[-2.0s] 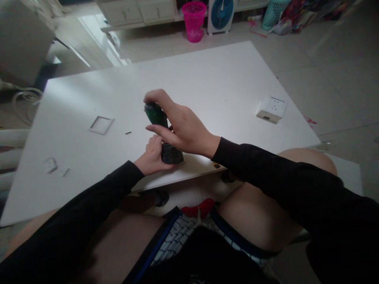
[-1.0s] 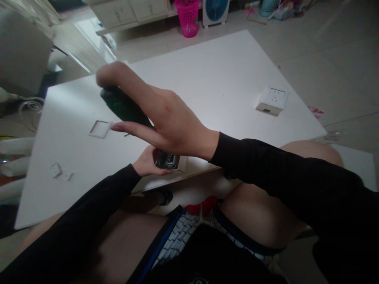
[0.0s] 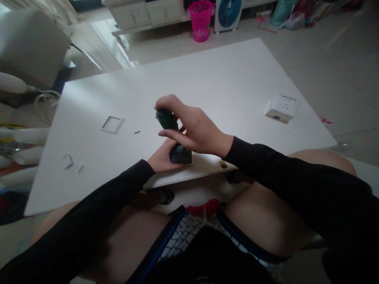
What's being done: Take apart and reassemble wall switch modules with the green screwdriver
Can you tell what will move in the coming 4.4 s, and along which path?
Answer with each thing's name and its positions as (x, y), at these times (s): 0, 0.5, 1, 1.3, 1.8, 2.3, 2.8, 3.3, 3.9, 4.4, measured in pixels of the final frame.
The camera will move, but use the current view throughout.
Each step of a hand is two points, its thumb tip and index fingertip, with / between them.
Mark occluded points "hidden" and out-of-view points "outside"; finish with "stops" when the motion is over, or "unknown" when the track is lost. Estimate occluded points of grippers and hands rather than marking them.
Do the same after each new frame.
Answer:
green-handled screwdriver: (169, 121) (176, 135) (174, 147) (173, 148) (177, 136) (175, 136) (173, 136) (178, 136) (172, 136) (170, 135)
open black switch module: (181, 155) (184, 154) (187, 153) stops
right hand: (162, 129)/(154, 110) (173, 145)/(164, 126) (179, 157)/(164, 140) (180, 156)/(161, 139) (180, 142)/(170, 118) (179, 145)/(167, 119) (180, 140)/(160, 120) (179, 139)/(171, 121) (181, 134)/(166, 120) (183, 133)/(164, 120)

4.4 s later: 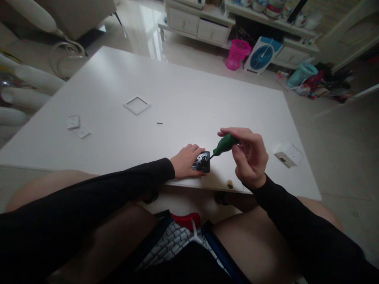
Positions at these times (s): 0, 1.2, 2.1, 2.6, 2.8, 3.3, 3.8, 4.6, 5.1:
left hand: (206, 176)/(207, 153) (205, 175)/(206, 153) (205, 176)/(206, 154) (205, 175)/(206, 154) (206, 175)/(206, 154) (189, 174)/(194, 153) stops
right hand: (232, 149)/(229, 133) (234, 149)/(230, 135) (230, 150)/(228, 136) (224, 152)/(227, 138) (225, 152)/(231, 138) (227, 153)/(231, 139) (225, 152)/(234, 139) (233, 149)/(231, 134) (229, 150)/(226, 137)

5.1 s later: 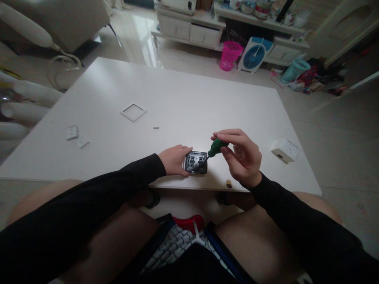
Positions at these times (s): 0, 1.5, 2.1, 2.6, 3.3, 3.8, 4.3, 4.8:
right hand: (221, 150)/(217, 138) (222, 149)/(219, 139) (224, 149)/(213, 137) (217, 148)/(211, 138) (212, 155)/(209, 137) (211, 153)/(213, 140) (217, 151)/(213, 134) (212, 155)/(212, 139)

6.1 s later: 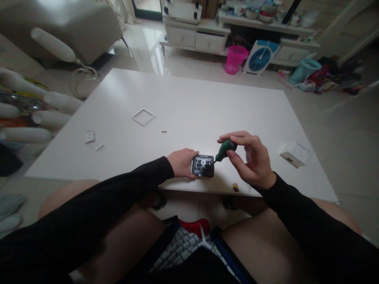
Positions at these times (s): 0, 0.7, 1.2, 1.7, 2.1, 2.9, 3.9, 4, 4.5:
green-handled screwdriver: (223, 152) (222, 152) (226, 151) (274, 125) (272, 131) (245, 137) (244, 141) (243, 141) (239, 141)
small dark screw: (164, 132) (164, 132) (164, 132) (164, 132) (170, 132) hidden (202, 158) (201, 158) (198, 151)
left hand: (196, 178)/(198, 160) (196, 178)/(199, 160) (196, 178)/(198, 161) (169, 135)/(170, 130) (167, 132)/(167, 134) (194, 163)/(199, 166) (201, 162)/(201, 155) (200, 161)/(201, 154) (196, 154)/(197, 149)
right hand: (226, 156)/(229, 144) (225, 156)/(227, 145) (220, 153)/(233, 143) (289, 121)/(326, 98) (273, 127)/(308, 110) (260, 131)/(278, 119) (260, 136)/(281, 123) (259, 136)/(279, 123) (255, 137)/(274, 129)

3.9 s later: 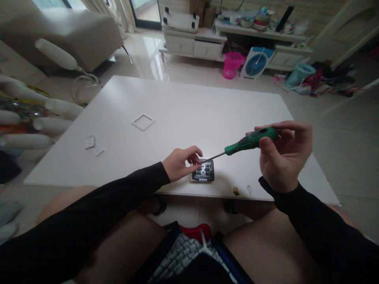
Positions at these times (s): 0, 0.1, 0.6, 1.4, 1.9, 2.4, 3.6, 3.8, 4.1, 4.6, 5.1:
green-handled screwdriver: (242, 145) (241, 145) (237, 145) (241, 143) (239, 143) (239, 143) (234, 142) stops
small dark screw: (200, 163) (199, 163) (195, 157) (190, 155) (191, 155) (191, 154) (195, 158) (196, 159) (199, 160) stops
left hand: (200, 166)/(200, 159) (200, 165)/(200, 158) (195, 159)/(196, 153) (194, 153)/(193, 148) (193, 153)/(194, 149) (193, 154)/(194, 149) (194, 159)/(196, 155) (195, 159)/(196, 154) (196, 160)/(198, 155) (197, 160)/(199, 156) (196, 164)/(201, 156)
right hand: (257, 141)/(276, 127) (256, 140)/(274, 128) (252, 141)/(270, 133) (260, 135)/(275, 131) (260, 135)/(273, 133) (258, 136)/(273, 132) (247, 140)/(262, 129) (244, 143)/(263, 127) (242, 143)/(257, 126) (241, 144)/(260, 126) (239, 144)/(257, 128)

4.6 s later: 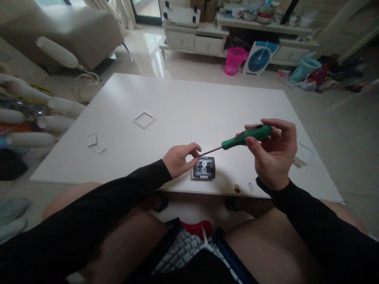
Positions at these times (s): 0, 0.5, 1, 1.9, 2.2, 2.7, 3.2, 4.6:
green-handled screwdriver: (237, 140) (236, 142) (239, 144) (239, 145) (238, 145) (238, 145) (233, 150) (227, 154)
small dark screw: (199, 156) (198, 159) (210, 159) (209, 161) (209, 162) (208, 162) (207, 166) hidden
left hand: (198, 158)/(200, 153) (197, 161)/(201, 154) (195, 177)/(198, 161) (196, 180)/(196, 163) (197, 180)/(197, 162) (197, 179)/(200, 162) stops
right hand: (242, 141)/(262, 123) (240, 142)/(259, 125) (239, 144)/(258, 124) (239, 144)/(257, 125) (239, 144)/(257, 125) (239, 145)/(257, 126) (231, 151)/(246, 133) (224, 159)/(238, 140)

